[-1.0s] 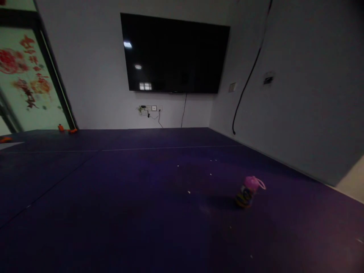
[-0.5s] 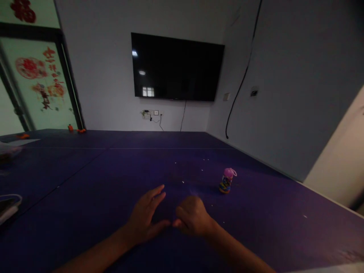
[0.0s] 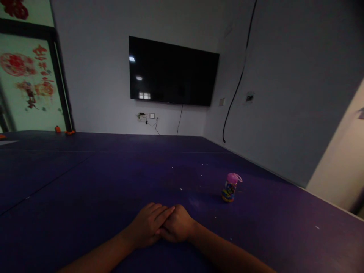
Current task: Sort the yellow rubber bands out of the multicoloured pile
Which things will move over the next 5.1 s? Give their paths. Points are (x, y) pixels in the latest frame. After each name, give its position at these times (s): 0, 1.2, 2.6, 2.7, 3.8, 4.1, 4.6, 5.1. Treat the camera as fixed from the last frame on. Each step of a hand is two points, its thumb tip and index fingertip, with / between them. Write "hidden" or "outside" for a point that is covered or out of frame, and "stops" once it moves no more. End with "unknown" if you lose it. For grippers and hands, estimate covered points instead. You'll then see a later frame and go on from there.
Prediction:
clear plastic bottle with colourful label: (229, 191) (229, 191) (229, 191) (229, 191) (229, 191) (225, 188) (156, 190) (154, 193)
pink bottle cap with loop: (233, 178) (233, 178) (233, 178) (233, 178) (227, 174) (226, 173) (162, 170) (161, 171)
left hand: (167, 235)/(176, 209) (163, 228)/(172, 210) (162, 228)/(172, 210) (161, 229)/(172, 210) (161, 204)/(165, 200) (162, 206)/(166, 206) (163, 203)/(155, 185) (161, 204)/(157, 192)
right hand: (155, 236)/(160, 225) (156, 230)/(160, 226) (157, 229)/(161, 227) (157, 230)/(161, 227) (224, 170)/(229, 173) (224, 178)/(224, 178) (155, 173)/(165, 174) (152, 173)/(163, 178)

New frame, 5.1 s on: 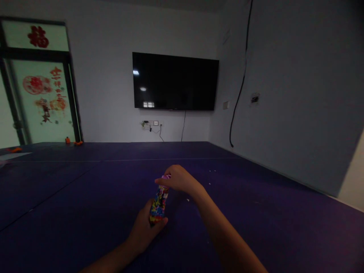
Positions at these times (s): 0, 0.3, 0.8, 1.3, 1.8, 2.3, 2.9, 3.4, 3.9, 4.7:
clear plastic bottle with colourful label: (159, 204) (157, 206) (158, 205) (159, 205) (160, 206) (158, 200) (139, 184) (142, 185) (143, 186) (145, 188)
pink bottle cap with loop: (165, 180) (163, 180) (164, 180) (165, 180) (168, 179) (169, 177) (179, 182) (182, 184) stops
left hand: (166, 217)/(161, 203) (164, 217)/(160, 202) (165, 216)/(160, 204) (166, 216)/(161, 202) (166, 217)/(161, 202) (160, 215)/(159, 201) (146, 193)/(139, 186) (148, 195)/(142, 186) (147, 197)/(142, 186) (140, 191)/(136, 178)
right hand: (156, 182)/(168, 187) (157, 184)/(159, 184) (159, 184)/(156, 177) (159, 184)/(160, 181) (157, 184)/(164, 181) (168, 186)/(161, 177) (176, 184)/(175, 176) (181, 187)/(180, 178) (178, 186)/(175, 174) (148, 205)/(150, 197)

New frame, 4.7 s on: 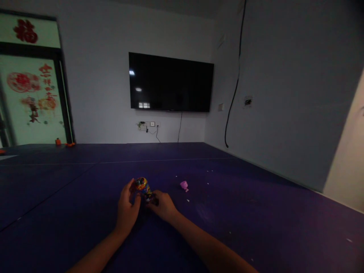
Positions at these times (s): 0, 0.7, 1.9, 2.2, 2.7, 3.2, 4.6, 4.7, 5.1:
clear plastic bottle with colourful label: (144, 190) (151, 186) (149, 186) (143, 182) (139, 183) (141, 185) (138, 186) (139, 185) (143, 185)
left hand: (139, 193)/(135, 180) (150, 196)/(150, 187) (148, 195)/(148, 187) (145, 193)/(144, 185) (143, 190)/(142, 185) (145, 191)/(144, 188) (143, 190)/(140, 187) (143, 191)/(140, 186) (145, 192)/(142, 184)
right hand: (147, 207)/(149, 199) (150, 203)/(152, 198) (148, 205)/(156, 178) (151, 203)/(147, 195) (151, 211)/(147, 196) (152, 210)/(148, 194) (149, 213)/(150, 209) (146, 222)/(150, 212) (151, 204)/(156, 206)

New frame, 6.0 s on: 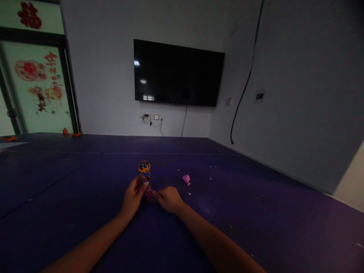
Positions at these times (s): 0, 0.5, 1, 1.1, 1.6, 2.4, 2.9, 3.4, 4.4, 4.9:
right hand: (153, 193)/(159, 201) (156, 189)/(155, 175) (156, 190)/(156, 173) (159, 185)/(160, 169) (156, 186)/(157, 168) (156, 191)/(154, 181) (156, 192)/(152, 181) (152, 201)/(147, 185) (150, 197)/(148, 185) (151, 193)/(148, 193)

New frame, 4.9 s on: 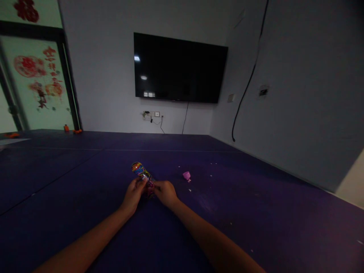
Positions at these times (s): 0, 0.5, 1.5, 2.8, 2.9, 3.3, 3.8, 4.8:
right hand: (151, 189)/(148, 190) (154, 191)/(150, 192) (159, 177)/(153, 184) (148, 194)/(147, 179) (149, 193)/(148, 175) (153, 193)/(149, 178) (150, 193)/(147, 181) (153, 188)/(149, 185)

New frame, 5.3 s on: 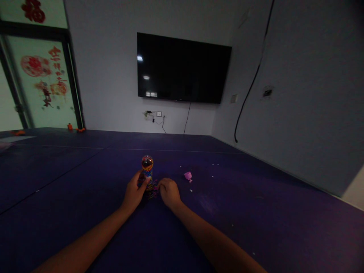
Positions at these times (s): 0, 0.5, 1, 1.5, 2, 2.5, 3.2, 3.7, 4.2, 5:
clear plastic bottle with colourful label: (147, 171) (140, 170) (142, 170) (146, 170) (140, 169) (136, 169) (148, 170) (142, 170) (136, 169) (137, 170)
left hand: (150, 179)/(147, 171) (145, 175)/(141, 171) (146, 176)/(143, 171) (149, 177)/(145, 170) (143, 174)/(139, 168) (140, 173)/(136, 169) (150, 179)/(147, 171) (146, 176)/(144, 170) (142, 174)/(140, 172) (143, 174)/(140, 170)
right hand: (162, 186)/(155, 189) (160, 189)/(152, 191) (158, 193)/(150, 195) (163, 186)/(157, 190) (157, 193)/(148, 195) (166, 183)/(159, 182) (163, 183)/(156, 181) (156, 191)/(151, 188) (154, 199)/(148, 198) (154, 194)/(148, 180)

